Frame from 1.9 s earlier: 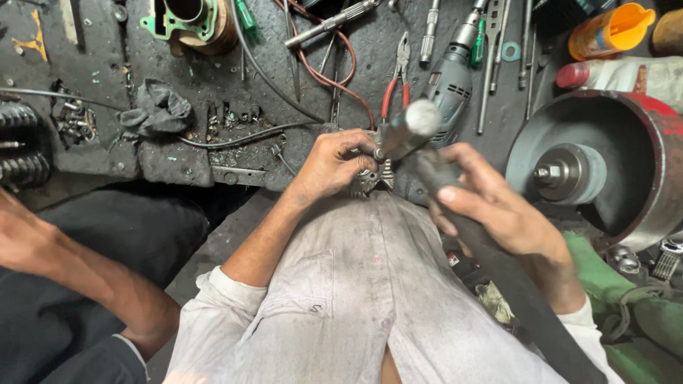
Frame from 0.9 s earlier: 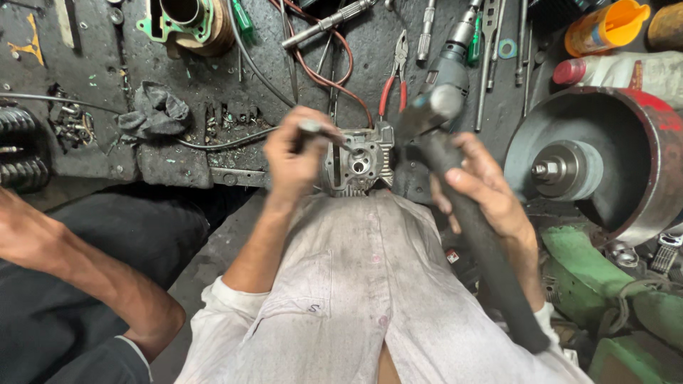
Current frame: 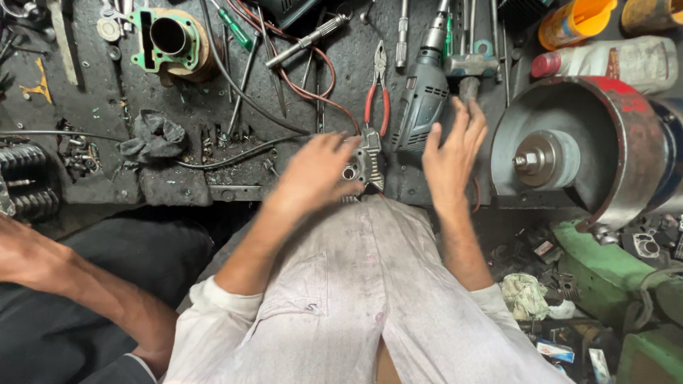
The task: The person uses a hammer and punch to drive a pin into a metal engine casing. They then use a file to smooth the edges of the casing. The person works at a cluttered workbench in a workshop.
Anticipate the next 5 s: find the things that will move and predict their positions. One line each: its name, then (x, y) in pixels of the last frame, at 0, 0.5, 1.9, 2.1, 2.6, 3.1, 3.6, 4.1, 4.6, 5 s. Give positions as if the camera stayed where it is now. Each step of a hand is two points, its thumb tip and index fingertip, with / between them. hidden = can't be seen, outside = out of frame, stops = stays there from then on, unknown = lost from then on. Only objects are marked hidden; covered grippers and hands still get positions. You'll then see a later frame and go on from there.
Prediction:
metal-handled hammer: (466, 117) (460, 143) stops
finned metal engine casing: (357, 166) (348, 172) (269, 231) (291, 221) (317, 205) (331, 201) (344, 182) (343, 179) (341, 170) (336, 172)
small hollow metal pin: hidden hidden (360, 176) (363, 195) (372, 204) (378, 182) (365, 158) (387, 167) (378, 156) hidden
left hand: (359, 187)/(351, 138) (369, 183)/(382, 131) (246, 225)/(271, 173) (249, 206)/(282, 155) (270, 175)/(313, 145) (300, 164)/(330, 149) (307, 164)/(340, 161) (324, 149)/(335, 139) (330, 143)/(319, 133) (321, 154)/(317, 136)
right hand: (436, 128)/(457, 100) (401, 139)/(416, 112) (360, 183)/(364, 174) (359, 202)/(366, 190) (367, 219)/(367, 220) (384, 173)/(375, 163) (372, 158)/(368, 160) (369, 157)/(377, 161) (365, 157)/(367, 151) (374, 160)/(366, 149)

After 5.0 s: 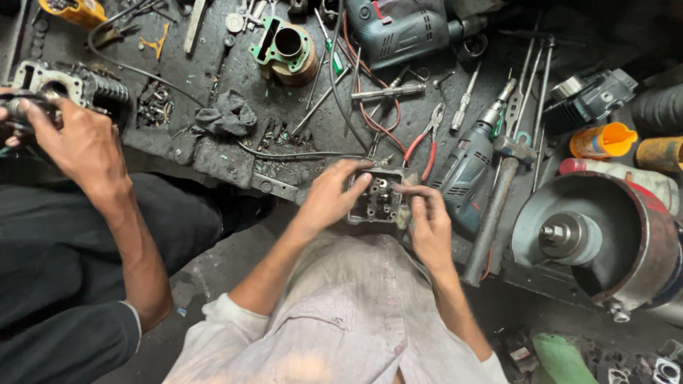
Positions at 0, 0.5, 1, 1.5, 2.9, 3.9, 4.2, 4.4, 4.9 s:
small hollow metal pin: hidden hidden hidden (312, 207) (335, 201) stops
flat tapered metal file: (353, 96) (376, 121) (399, 148) (424, 176) (365, 209) (348, 185) (343, 190) (361, 193) (357, 185)
left hand: (367, 179)/(364, 164) (299, 195)/(305, 193) (288, 219)/(294, 216) (314, 212)/(307, 207) (326, 208)/(325, 199) (329, 203)/(328, 196) stops
right hand: (413, 198)/(409, 186) (369, 88)/(349, 73) (378, 63)/(369, 63) (422, 155)/(421, 145) (363, 220)/(366, 216) (349, 212)/(355, 208) stops

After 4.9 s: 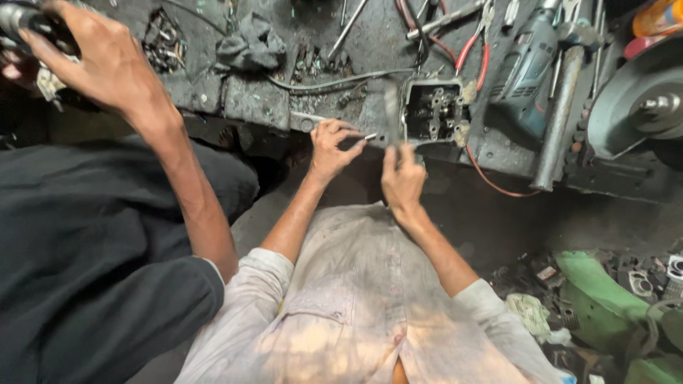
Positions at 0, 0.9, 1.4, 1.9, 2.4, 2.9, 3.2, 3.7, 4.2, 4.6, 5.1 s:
flat tapered metal file: (393, 117) (375, 123) (393, 122) (414, 118) (367, 130) (367, 129) (367, 129) (377, 123) (425, 124) (420, 130) (382, 126)
right hand: (388, 151)/(392, 148) (385, 152)/(389, 146) (390, 151)/(395, 145) (396, 152)/(399, 147) (383, 155)/(388, 148) (373, 153)/(378, 150) (372, 156)/(378, 151) (382, 153)/(388, 150) (400, 152)/(400, 152) (398, 154)/(397, 156) (387, 155)/(389, 155)

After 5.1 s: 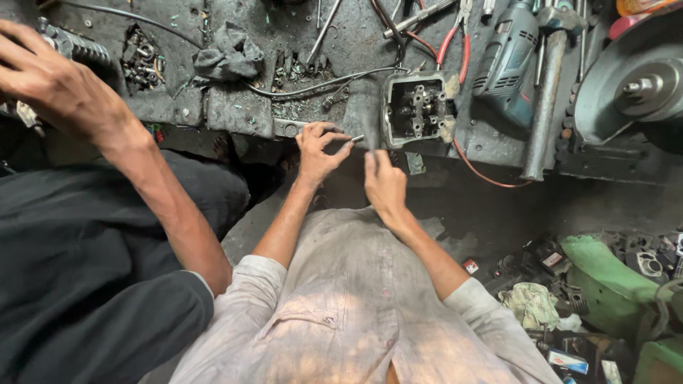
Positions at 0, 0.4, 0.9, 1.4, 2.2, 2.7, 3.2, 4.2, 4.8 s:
flat tapered metal file: (369, 125) (394, 118) (358, 129) (387, 112) (368, 119) (387, 120) (376, 120) stops

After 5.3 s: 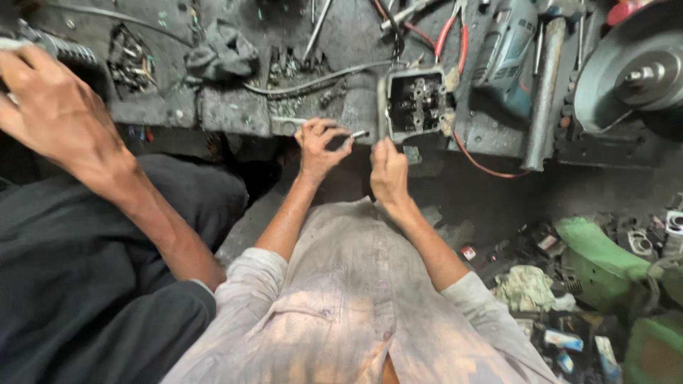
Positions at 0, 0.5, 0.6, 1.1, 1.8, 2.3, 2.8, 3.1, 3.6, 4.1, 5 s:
flat tapered metal file: (382, 112) (365, 123) (375, 119) (373, 121) (357, 122) (405, 117) (354, 127) (355, 127) (371, 118) (386, 123) (392, 115)
right hand: (378, 146)/(373, 156) (369, 149)/(370, 151) (374, 146)/(373, 149) (374, 149)/(374, 153) (368, 146)/(371, 150) (378, 142)/(378, 145) (362, 153)/(366, 155) (359, 153)/(366, 156) (372, 146)/(366, 156) (380, 146)/(372, 158) (369, 145)/(376, 145)

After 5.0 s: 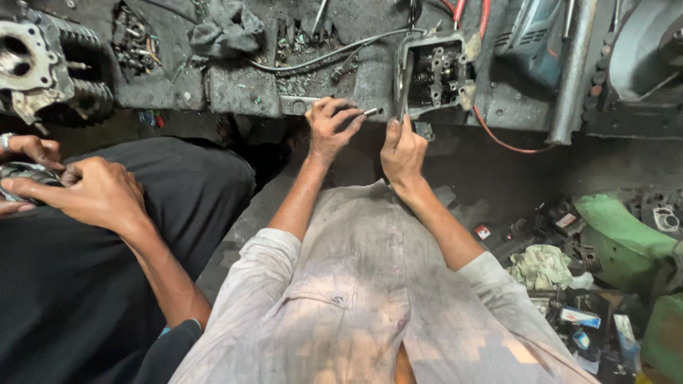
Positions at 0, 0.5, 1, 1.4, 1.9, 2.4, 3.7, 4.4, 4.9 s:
flat tapered metal file: (406, 87) (379, 90) (399, 98) (374, 96) (418, 82) (368, 94) (387, 91) (391, 86) (383, 91)

